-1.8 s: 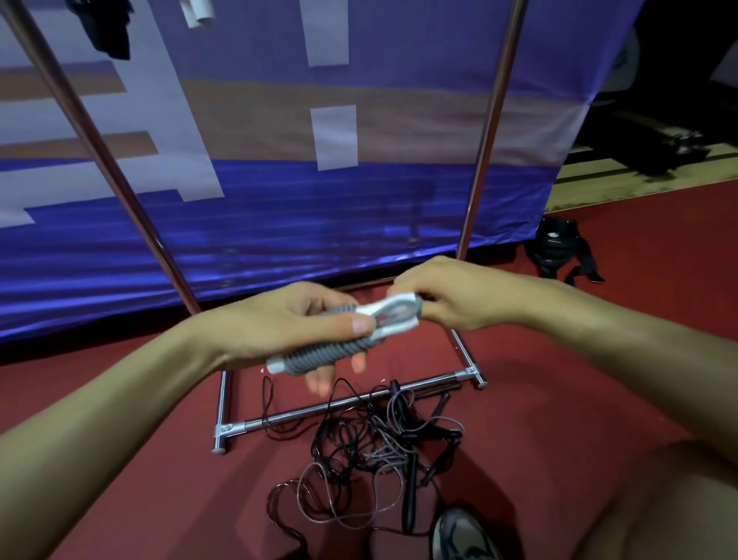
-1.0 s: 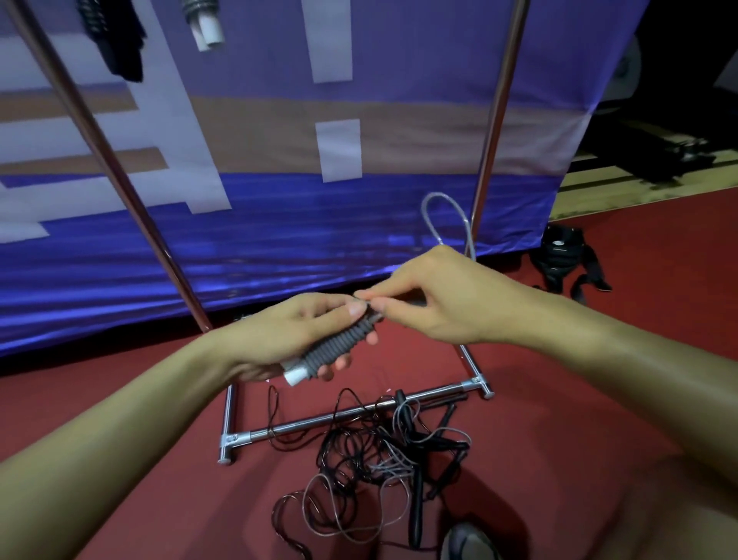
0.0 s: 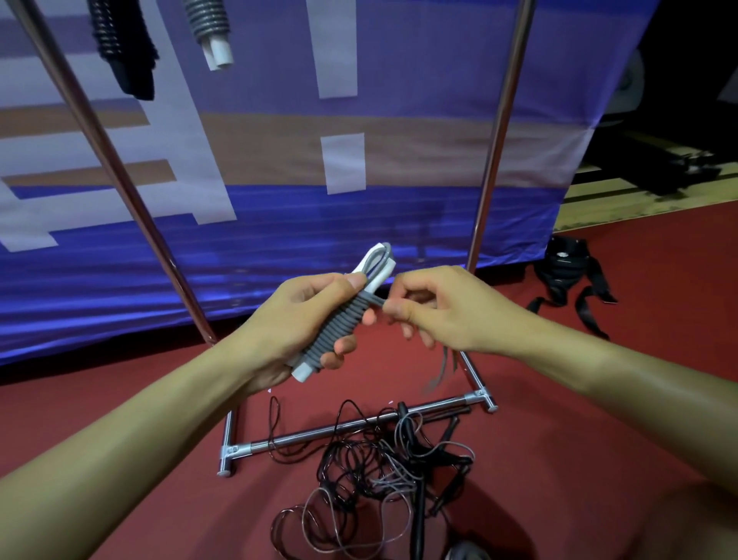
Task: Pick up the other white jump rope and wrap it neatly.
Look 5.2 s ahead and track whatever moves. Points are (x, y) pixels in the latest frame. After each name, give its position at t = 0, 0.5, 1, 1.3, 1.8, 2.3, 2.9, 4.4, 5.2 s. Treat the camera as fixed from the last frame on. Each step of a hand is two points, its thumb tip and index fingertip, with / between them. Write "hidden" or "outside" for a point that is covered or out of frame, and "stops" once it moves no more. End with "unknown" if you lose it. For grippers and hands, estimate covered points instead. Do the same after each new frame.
white-handled jump rope with coiled gray cord: (343, 318) (343, 338) (355, 388) (363, 384) (363, 288) (349, 298) (337, 365) (338, 373) (355, 339)
left hand: (364, 279)/(376, 303) (374, 304)/(380, 328) (395, 381)/(390, 387) (404, 343)/(411, 356) (374, 230)/(389, 272) (361, 247)/(369, 277) (377, 347)/(386, 352) (365, 321)/(378, 339) (382, 309)/(383, 318)
right hand: (382, 306)/(394, 318) (390, 318)/(384, 321) (403, 347)/(392, 355) (385, 326)/(386, 327) (397, 255)/(403, 249) (379, 270)/(385, 283) (380, 332)/(383, 332) (391, 320)/(380, 318) (395, 305)/(375, 271)

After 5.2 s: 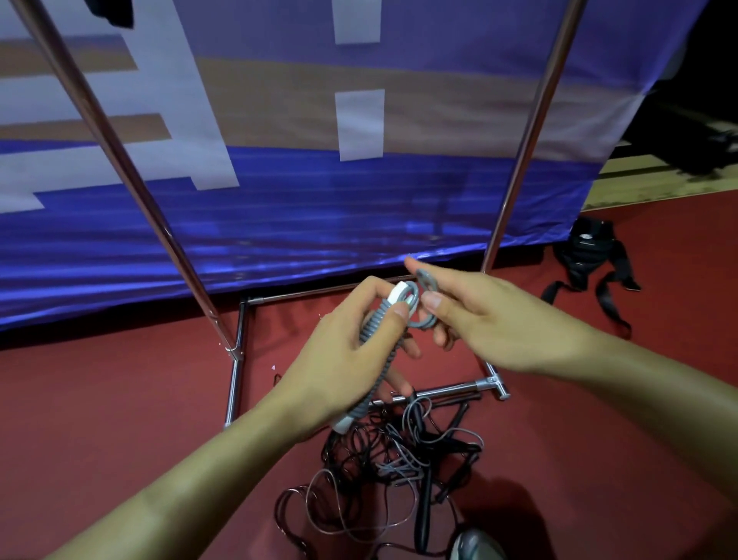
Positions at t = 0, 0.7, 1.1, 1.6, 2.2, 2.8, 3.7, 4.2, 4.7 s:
white-handled jump rope with coiled gray cord: (376, 335) (376, 318) (383, 317) (381, 312) (378, 313) (383, 322) (369, 312) (372, 314) (376, 318)
left hand: (412, 302)/(410, 313) (407, 311)/(401, 311) (412, 308)/(404, 312) (412, 301)/(408, 300) (406, 302)/(404, 297) (418, 319)/(410, 305) (392, 295)/(393, 303) (392, 302)/(392, 306) (398, 310)/(398, 309)
right hand: (424, 296)/(400, 254) (409, 308)/(408, 299) (421, 298)/(404, 288) (424, 298)/(402, 274) (418, 303)/(424, 301) (411, 309)/(421, 293) (402, 303)/(410, 296) (399, 305)/(415, 297) (414, 312)/(416, 309)

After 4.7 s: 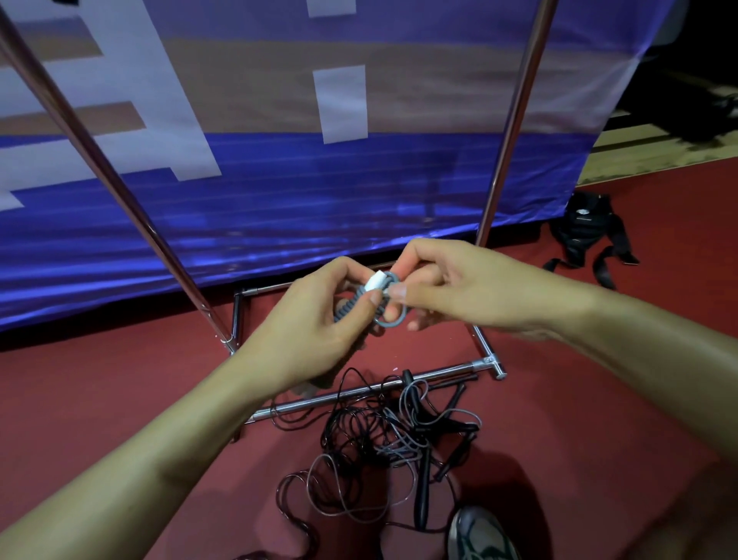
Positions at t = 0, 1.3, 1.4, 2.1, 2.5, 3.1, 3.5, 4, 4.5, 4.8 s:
white-handled jump rope with coiled gray cord: (355, 303) (344, 292) (347, 297) (356, 297) (361, 267) (351, 298) (354, 301) (334, 283) (306, 229) (260, 126)
left hand: (378, 293)/(378, 292) (367, 290)/(369, 276) (366, 298)/(370, 282) (387, 294)/(382, 289) (381, 260)/(383, 256) (385, 294)/(359, 269) (397, 310)/(367, 283) (373, 269)/(347, 276) (348, 205)/(326, 207) (310, 81)/(271, 80)
right hand: (393, 294)/(397, 292) (382, 280)/(385, 266) (380, 287)/(384, 272) (379, 290)/(398, 277) (384, 249)/(415, 241) (394, 277)/(375, 273) (400, 293)/(392, 294) (416, 266)/(428, 261) (439, 159)/(452, 156) outside

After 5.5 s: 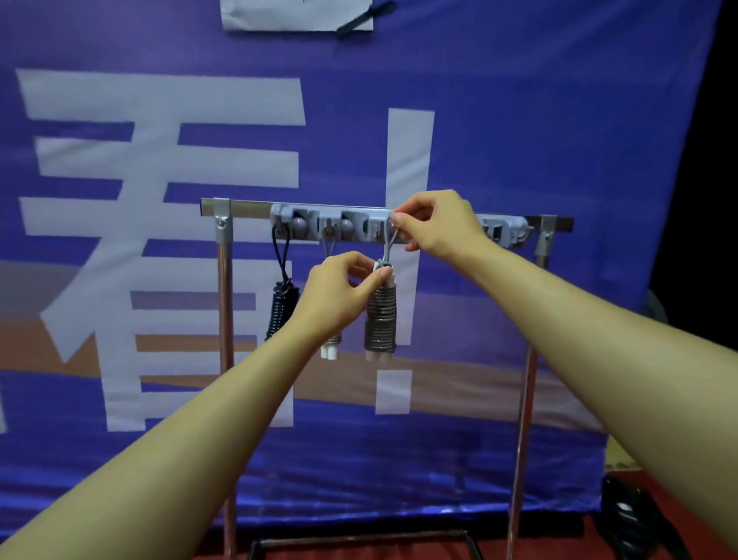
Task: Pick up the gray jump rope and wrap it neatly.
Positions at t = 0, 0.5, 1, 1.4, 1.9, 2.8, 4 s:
white-handled jump rope with coiled gray cord: (381, 309) (378, 313) (377, 358) hidden hidden hidden hidden
left hand: (390, 268)/(380, 273) (377, 277)/(366, 276) outside outside outside outside outside
right hand: (397, 216)/(395, 218) (395, 233)/(388, 231) (437, 545)/(433, 545) outside outside outside outside

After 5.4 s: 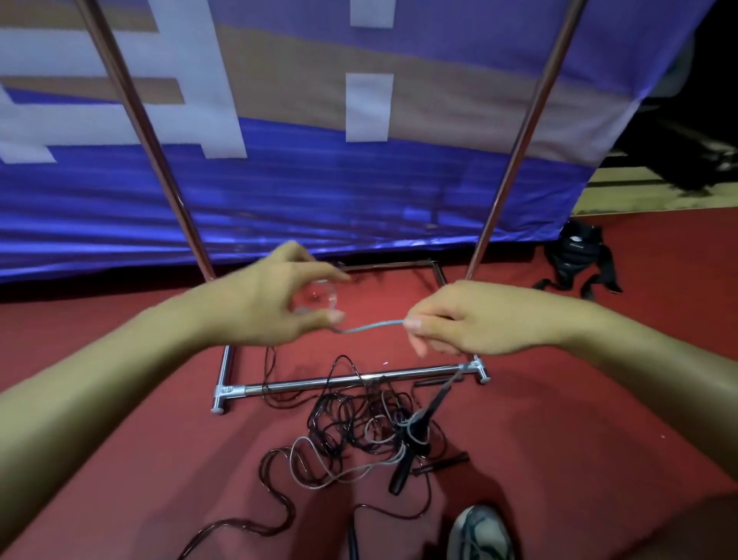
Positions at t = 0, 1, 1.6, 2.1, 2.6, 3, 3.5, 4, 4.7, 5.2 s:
gray jump rope with black handles: (392, 398) (376, 351) (403, 379) (379, 333) (344, 340) (367, 345) (364, 349) (369, 348) (357, 364) (350, 368)
left hand: (343, 322)/(350, 287) (320, 272)/(288, 302) (364, 310)/(340, 332) (343, 298)/(355, 245) (274, 284)/(265, 284) (297, 423)/(375, 323) (305, 257)/(271, 287) (345, 273)/(315, 304) (329, 274)/(300, 299) (375, 290)/(359, 311)
right hand: (401, 320)/(423, 353) (411, 312)/(456, 337) (383, 309)/(421, 343) (404, 277)/(418, 317) (438, 296)/(483, 317) (395, 254)/(415, 289) (437, 309)/(481, 329) (400, 299)/(450, 322) (424, 294)/(472, 316) (381, 258)/(405, 302)

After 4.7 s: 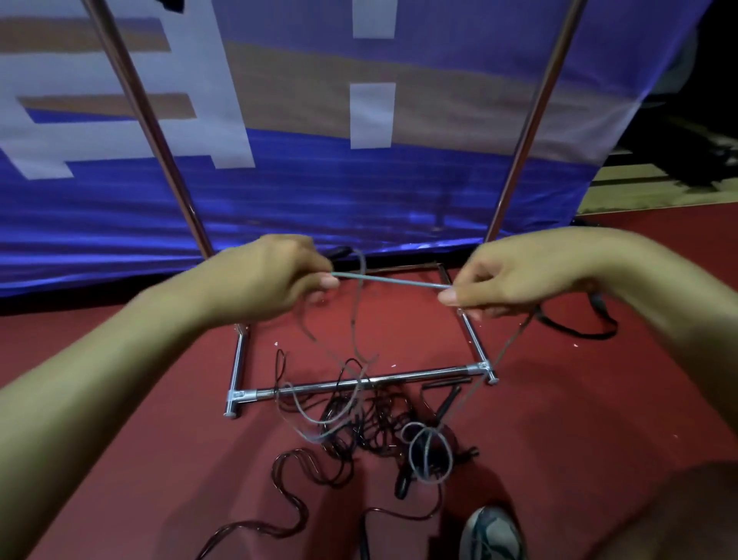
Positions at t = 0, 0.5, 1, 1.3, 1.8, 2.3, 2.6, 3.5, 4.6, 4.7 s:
gray jump rope with black handles: (369, 364) (365, 367) (348, 363) (367, 365) (348, 355) (350, 352) (343, 347) (340, 343) (356, 347) (353, 342)
left hand: (339, 279)/(312, 304) (384, 294)/(368, 314) (333, 324)/(346, 260) (349, 285)/(323, 305) (345, 315)/(350, 268) (302, 272)/(285, 287) (320, 280)/(308, 246) (350, 290)/(360, 252) (334, 247)/(306, 276) (314, 237)/(297, 262)
right hand: (431, 296)/(478, 317) (389, 263)/(413, 305) (408, 289)/(435, 329) (403, 309)/(443, 330) (394, 275)/(401, 302) (414, 304)/(440, 329) (388, 298)/(405, 335) (380, 287)/(389, 315) (408, 321)/(431, 323) (414, 316)/(430, 324)

